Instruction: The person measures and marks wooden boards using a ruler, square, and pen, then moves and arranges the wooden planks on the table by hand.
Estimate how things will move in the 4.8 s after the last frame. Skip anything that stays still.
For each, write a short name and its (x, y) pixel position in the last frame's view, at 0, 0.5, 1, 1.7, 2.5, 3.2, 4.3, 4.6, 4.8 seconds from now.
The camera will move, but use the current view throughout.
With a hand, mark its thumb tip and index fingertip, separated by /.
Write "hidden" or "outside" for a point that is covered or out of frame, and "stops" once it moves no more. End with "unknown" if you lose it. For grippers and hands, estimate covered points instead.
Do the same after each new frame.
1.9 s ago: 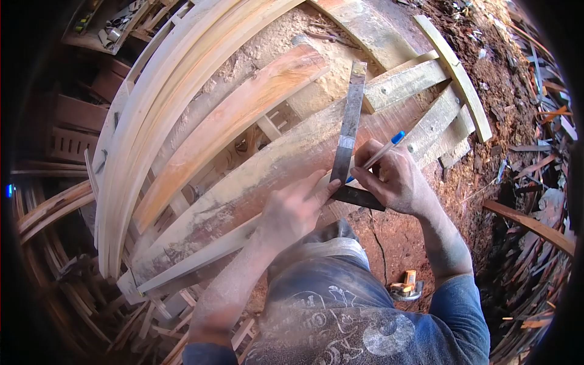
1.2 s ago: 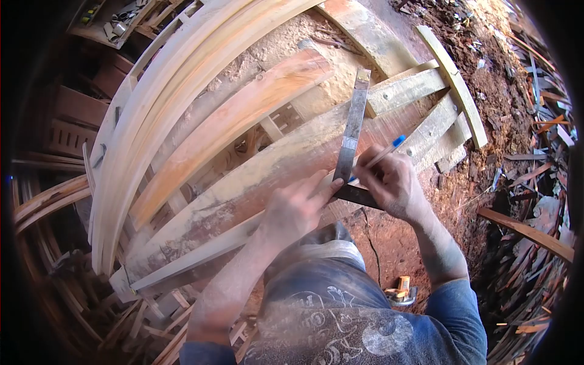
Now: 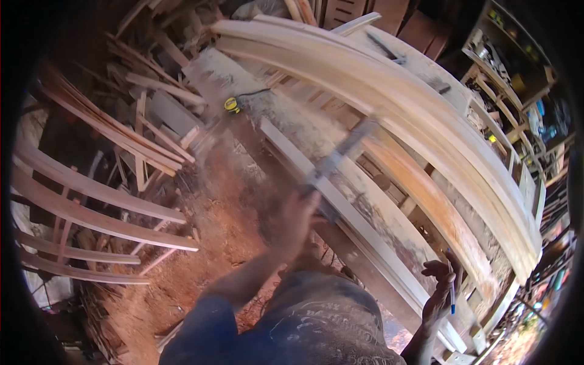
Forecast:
metal try square with dark handle: (328, 165) (296, 137) (292, 139) (289, 146) (288, 146) (286, 148) (289, 133) (292, 135) (283, 127)
blue-capped ballpoint pen: (453, 294) (332, 125) (300, 113) (298, 115) (293, 114) (295, 115) (309, 121) (315, 130) (308, 122)
left hand: (318, 194)/(321, 191) (283, 158)/(287, 159) (283, 153)/(286, 154) (284, 156)/(287, 155) (283, 156)/(286, 155) (284, 155)/(286, 154) (284, 150)/(285, 151) (277, 162)/(274, 149) (264, 159)/(259, 150)
right hand: (454, 273)/(445, 254) (319, 123)/(318, 124) (285, 117)/(289, 120) (284, 120)/(287, 122) (278, 120)/(282, 121) (277, 126)/(283, 128) (296, 117)/(298, 118) (294, 129)/(309, 124) (288, 120)/(300, 116)

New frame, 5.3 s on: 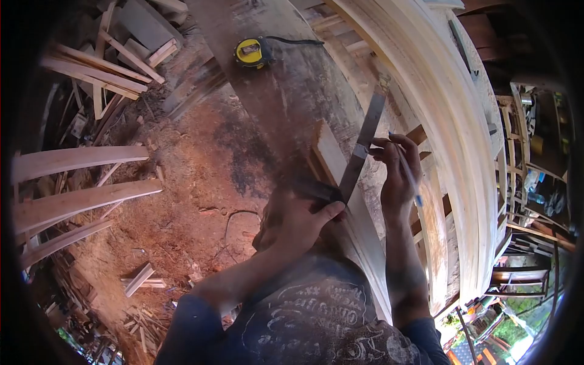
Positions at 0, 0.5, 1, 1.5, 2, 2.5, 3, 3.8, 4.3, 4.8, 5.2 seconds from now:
metal try square with dark handle: (358, 159) (357, 152) (359, 149) (359, 146) (424, 215) (451, 319) (418, 342) (379, 350) (392, 346) stops
blue-capped ballpoint pen: (407, 171) (395, 168) (382, 166) (380, 159) (411, 239) (434, 326) (394, 354) (366, 354) (377, 348) stops
pale wooden board with pen marks: (368, 251) (368, 251) (368, 251) (368, 251) (368, 251) (393, 283) (386, 302) (392, 339) stops
left hand: (341, 206)/(340, 201) (342, 206)/(342, 200) (343, 208)/(344, 198) (341, 209)/(342, 200) (385, 268)/(381, 260) (392, 284)/(399, 278) (366, 299)/(396, 286) (368, 354)/(377, 351) (370, 347)/(385, 351) (375, 343)/(383, 348) (375, 343)/(382, 349)
right hand: (390, 142)/(389, 136) (363, 168)/(364, 166) (351, 168)/(353, 168) (345, 171)/(347, 171) (414, 222)/(393, 224) (444, 319)/(433, 316) (411, 344)/(403, 340) (370, 354)/(368, 349) (381, 349)/(381, 344) stops

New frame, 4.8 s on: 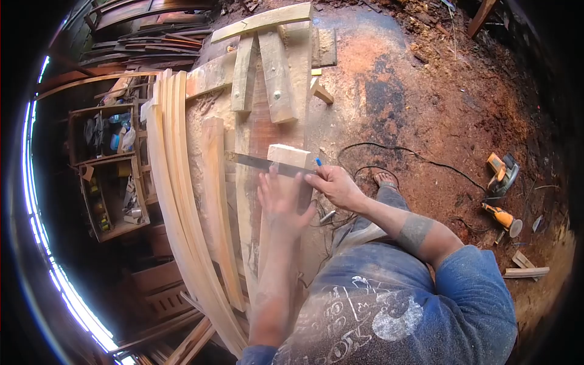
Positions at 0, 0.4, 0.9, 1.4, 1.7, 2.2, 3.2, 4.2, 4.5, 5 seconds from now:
metal try square with dark handle: (283, 169) (282, 169) (281, 168) (282, 168) (277, 169) (258, 163) (276, 168) (259, 338) (284, 354) (294, 357)
blue-capped ballpoint pen: (319, 163) (319, 163) (320, 166) (317, 165) (325, 154) (278, 161) (312, 177) (263, 292) (255, 311) (266, 327)
pale wooden board with pen marks: (267, 251) (267, 251) (267, 251) (267, 251) (267, 251) (267, 251) (267, 251) (265, 296) (269, 304) (288, 317)
left hand: (310, 201)/(299, 172) (309, 201)/(300, 171) (309, 200)/(300, 171) (309, 201)/(300, 171) (309, 202)/(298, 172) (307, 202)/(296, 174) (309, 202)/(295, 173) (266, 349)/(271, 347) (293, 360)/(297, 358) (306, 361)/(304, 356)
right hand: (309, 178)/(307, 177) (307, 176)/(310, 185) (309, 177)/(309, 181) (309, 173)/(312, 183) (304, 151)/(307, 158) (270, 163)/(268, 159) (304, 178)/(303, 175) (272, 301)/(260, 295) (283, 316)/(263, 314) (291, 331)/(277, 328)

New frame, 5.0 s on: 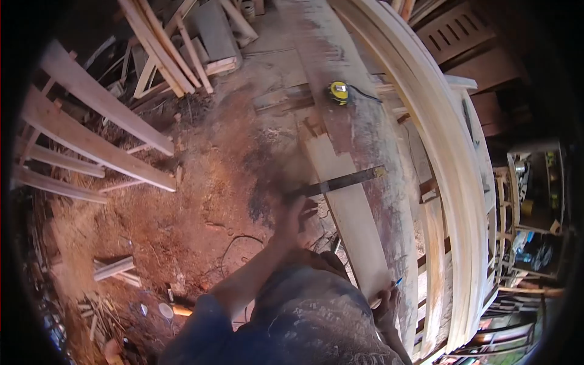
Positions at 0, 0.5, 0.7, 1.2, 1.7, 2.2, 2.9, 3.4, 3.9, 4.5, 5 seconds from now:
metal try square with dark handle: (327, 186) (313, 164) (308, 161) (310, 160) (304, 161) (297, 159) (310, 150) (332, 148) (372, 166) (367, 185) hidden
blue-capped ballpoint pen: (397, 284) (422, 231) (405, 188) (352, 162) (348, 160) (348, 160) (375, 145) (327, 168) (431, 308) (397, 348) (407, 346)
pale wooden board with pen marks: (363, 246) (360, 225) (360, 225) (360, 225) (360, 225) (360, 225) (360, 225) (360, 225) (360, 225) (381, 315) (387, 328)
left hand: (302, 198)/(308, 198) (323, 188)/(326, 187) (325, 183)/(325, 182) (327, 183)/(328, 179) (327, 180)/(323, 179) (325, 177)/(321, 176) (325, 179)/(325, 177) (323, 179)/(325, 177) (338, 176)/(345, 179) (364, 200)/(360, 194) (385, 213)/(379, 210)
right hand: (363, 302)/(381, 295) (417, 244)/(422, 229) (411, 203)/(406, 193) (349, 161)/(343, 158) (329, 168)/(331, 163) (328, 168)/(331, 164) (358, 150)/(360, 150) (307, 180)/(304, 173) (425, 297)/(424, 298) (395, 341)/(402, 342) (387, 353)/(405, 348)

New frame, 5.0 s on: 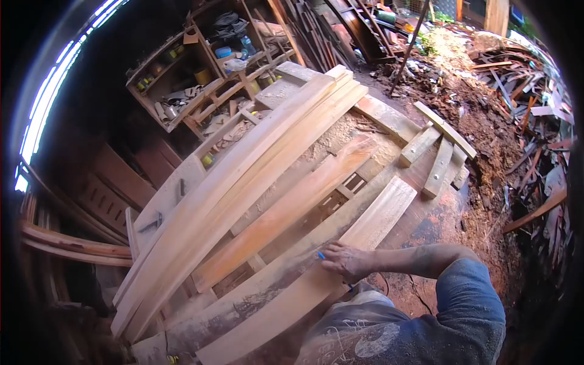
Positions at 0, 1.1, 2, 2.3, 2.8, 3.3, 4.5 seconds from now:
metal try square with dark handle: hidden (306, 286) (398, 197) (394, 199) (394, 202) stops
blue-capped ballpoint pen: (324, 259) (400, 339) (511, 224) (505, 160) (474, 102) (432, 68) hidden
pale wooden board with pen marks: (321, 278) (322, 237) stops
long pinkish wooden plank: hidden hidden hidden hidden (264, 125) (264, 125) (277, 111)
long pale yellow wooden plank: (214, 178) (214, 178) (214, 178) (214, 178) (214, 178) (214, 178) (300, 39)
left hand: (205, 344)/(211, 340) (289, 302)/(296, 296) (395, 207)/(378, 224) (393, 208)/(383, 224) (418, 151)/(413, 153) (424, 73)/(426, 80) (313, 68)/(313, 76)
right hand: (342, 280)/(325, 266) (399, 321)/(401, 318) (501, 229)/(498, 232) (497, 168)/(495, 173) (476, 112)/(478, 117) (442, 73)/(440, 76) (338, 67)/(339, 75)

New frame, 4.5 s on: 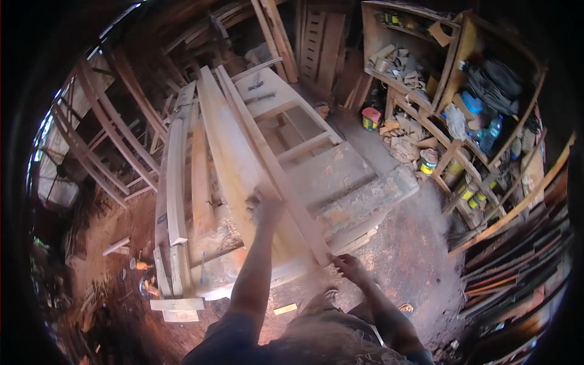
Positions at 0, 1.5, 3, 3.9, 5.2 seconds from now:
long pinkish wooden plank: (269, 160) (281, 151) (279, 156) stops
long pale yellow wooden plank: (235, 151) (257, 146) (224, 151) (205, 182) (206, 187)
long tan wooden plank: hidden (299, 229) (299, 229) (244, 183) (241, 181)
left hand: (289, 200)/(252, 188) (349, 238)/(338, 243) (258, 211)/(247, 197) (233, 268)/(237, 256) (306, 285)/(303, 289)
right hand: (332, 259)/(337, 262) (340, 250)/(331, 238) (350, 293)/(351, 296) (296, 254)/(314, 257) (307, 274)/(320, 268)

